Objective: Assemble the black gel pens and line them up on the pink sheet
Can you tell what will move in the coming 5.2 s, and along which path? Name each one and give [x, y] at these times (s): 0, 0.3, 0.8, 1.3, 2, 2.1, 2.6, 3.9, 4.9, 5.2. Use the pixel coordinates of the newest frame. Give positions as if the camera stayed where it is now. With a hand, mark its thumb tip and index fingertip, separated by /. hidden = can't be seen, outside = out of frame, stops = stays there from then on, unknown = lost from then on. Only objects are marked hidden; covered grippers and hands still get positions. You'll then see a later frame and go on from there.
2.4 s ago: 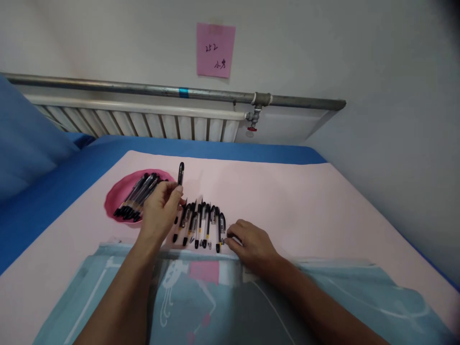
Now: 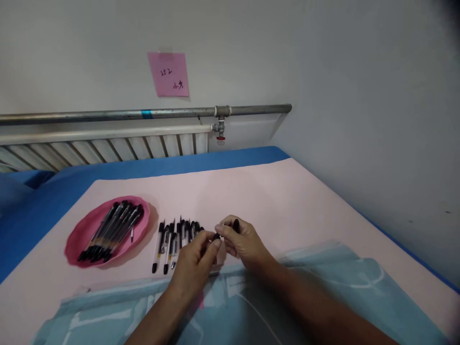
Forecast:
black gel pen with clear barrel: [211, 247] [212, 248] [211, 248] [212, 247] [213, 247] [213, 246] [212, 248] [202, 254] [209, 241] [209, 241]
black and clear pen cap: [235, 225] [238, 226] [237, 226] [237, 221] [235, 220] [235, 219] [230, 221] [269, 198] [228, 213] [222, 225]
thin black ink refill: hidden hidden hidden hidden hidden hidden [218, 232] [248, 205] [218, 239] [214, 239]
left hand: [221, 240]/[221, 244] [218, 240]/[217, 252] [216, 236]/[218, 250] [217, 236]/[218, 249] [218, 236]/[219, 250] [218, 236]/[219, 250] [217, 236]/[218, 249] [214, 234]/[213, 243] [177, 219]/[175, 222] [170, 220]/[170, 223]
right hand: [217, 225]/[223, 231] [218, 227]/[223, 232] [219, 224]/[220, 227] [220, 227]/[223, 225] [220, 224]/[221, 225] [221, 224]/[218, 222] [219, 226]/[220, 227] [257, 194]/[259, 197] [220, 217]/[222, 222] [216, 230]/[219, 235]

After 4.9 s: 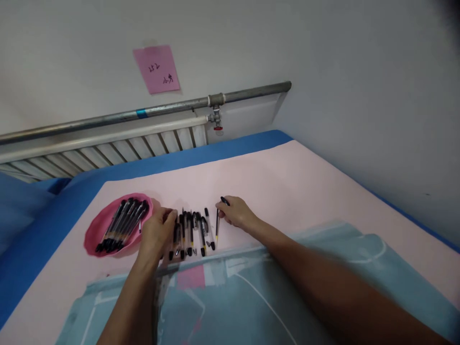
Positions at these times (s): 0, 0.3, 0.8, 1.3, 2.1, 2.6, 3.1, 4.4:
black and clear pen cap: [225, 201] [220, 213] [218, 223] [221, 221] [219, 224] [215, 219] [211, 220] [211, 224]
thin black ink refill: [217, 226] [212, 226] [207, 230] stops
left hand: [176, 211]/[176, 213] [170, 212]/[172, 214] [168, 213]/[171, 214] [172, 214]/[174, 216] [172, 215]/[175, 218] [173, 216]/[176, 221] [175, 218]/[177, 222] [188, 216]/[198, 210]
right hand: [218, 205]/[220, 210] [214, 218]/[217, 222] [211, 226]/[219, 231] [216, 224]/[222, 229] [214, 225]/[217, 230] [223, 224]/[215, 217] [217, 225]/[214, 223] [215, 214]/[207, 210]

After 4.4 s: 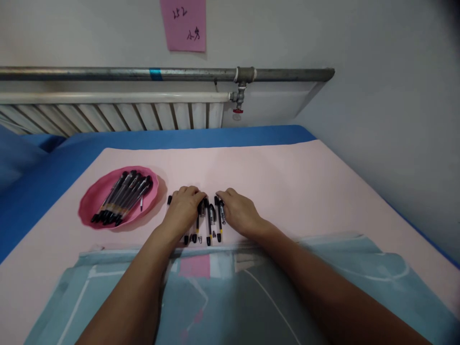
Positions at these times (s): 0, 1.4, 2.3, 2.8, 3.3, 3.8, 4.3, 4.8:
left hand: [196, 200]/[207, 196] [177, 194]/[188, 189] [175, 201]/[188, 194] [176, 201]/[188, 196] [181, 199]/[192, 198] [180, 199]/[190, 197] [186, 196]/[193, 193] [149, 183]/[154, 179]

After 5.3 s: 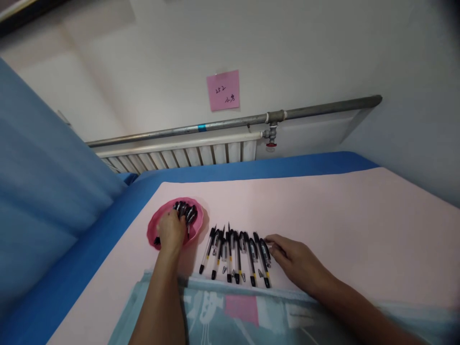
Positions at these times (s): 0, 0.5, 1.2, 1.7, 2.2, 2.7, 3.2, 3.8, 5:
black gel pen with clear barrel: [173, 219] [266, 254] [269, 269] [271, 258] [273, 259] [273, 260] [273, 260] [269, 271] [266, 259]
black and clear pen cap: hidden [272, 229] [316, 222] [305, 244] [306, 242] [304, 244] [305, 243] [327, 231] [293, 255]
thin black ink refill: hidden hidden hidden hidden hidden hidden hidden [290, 238] [273, 258]
left hand: [182, 213]/[179, 213] [269, 238]/[272, 244] [279, 248]/[286, 259] [281, 249]/[282, 260] [283, 249]/[282, 262] [281, 250]/[279, 265] [280, 252]/[281, 264] [279, 252]/[284, 266] [267, 239]/[264, 236]
right hand: [271, 245]/[262, 243] [283, 233]/[267, 230] [309, 220]/[304, 216] [282, 237]/[282, 242] [282, 236]/[280, 239] [281, 236]/[282, 240] [280, 236]/[280, 239] [300, 225]/[299, 224] [271, 250]/[277, 256]

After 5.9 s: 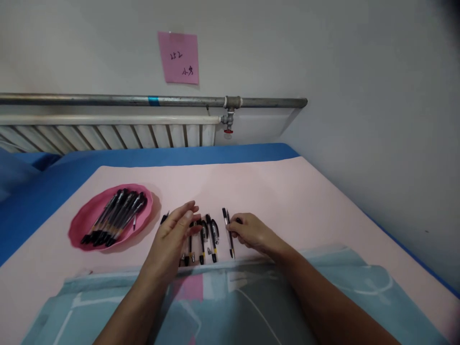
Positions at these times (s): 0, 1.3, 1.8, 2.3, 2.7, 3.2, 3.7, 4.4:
black and clear pen cap: [238, 221] [231, 230] [230, 227] [229, 230] [233, 228] [235, 234] [228, 228] [226, 227]
left hand: [192, 211]/[194, 204] [197, 214]/[200, 213] [198, 217]/[201, 215] [199, 219]/[202, 216] [200, 221]/[203, 217] [202, 224]/[205, 219] [203, 227]/[206, 223] [200, 225]/[202, 219]
right hand: [228, 226]/[233, 230] [225, 231]/[229, 237] [226, 227]/[227, 231] [224, 232]/[222, 236] [226, 228]/[228, 235] [233, 237]/[227, 242] [236, 230]/[228, 215] [231, 227]/[224, 227]

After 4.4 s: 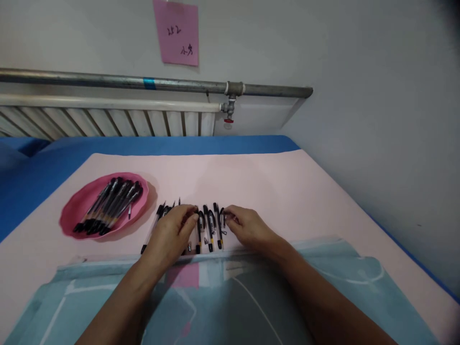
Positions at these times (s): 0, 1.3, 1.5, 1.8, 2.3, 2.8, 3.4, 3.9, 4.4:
black gel pen with clear barrel: hidden [113, 193] [132, 189] [209, 220] [214, 228] [214, 230] [216, 231] [211, 229] [211, 230]
black and clear pen cap: hidden hidden [139, 173] [218, 203] [224, 214] [224, 215] [230, 212] [243, 208] [236, 211]
left hand: [196, 215]/[198, 209] [126, 193]/[124, 195] [140, 185]/[145, 188] [216, 216]/[215, 214] [222, 224]/[222, 227] [224, 223]/[223, 226] [227, 220]/[225, 213] [221, 220]/[221, 228] [221, 223]/[221, 232]
right hand: [227, 218]/[221, 218] [227, 212]/[223, 214] [230, 205]/[225, 206] [226, 204]/[221, 204] [226, 205]/[227, 214] [228, 204]/[226, 212] [228, 203]/[224, 217] [235, 199]/[234, 202] [223, 212]/[224, 218]

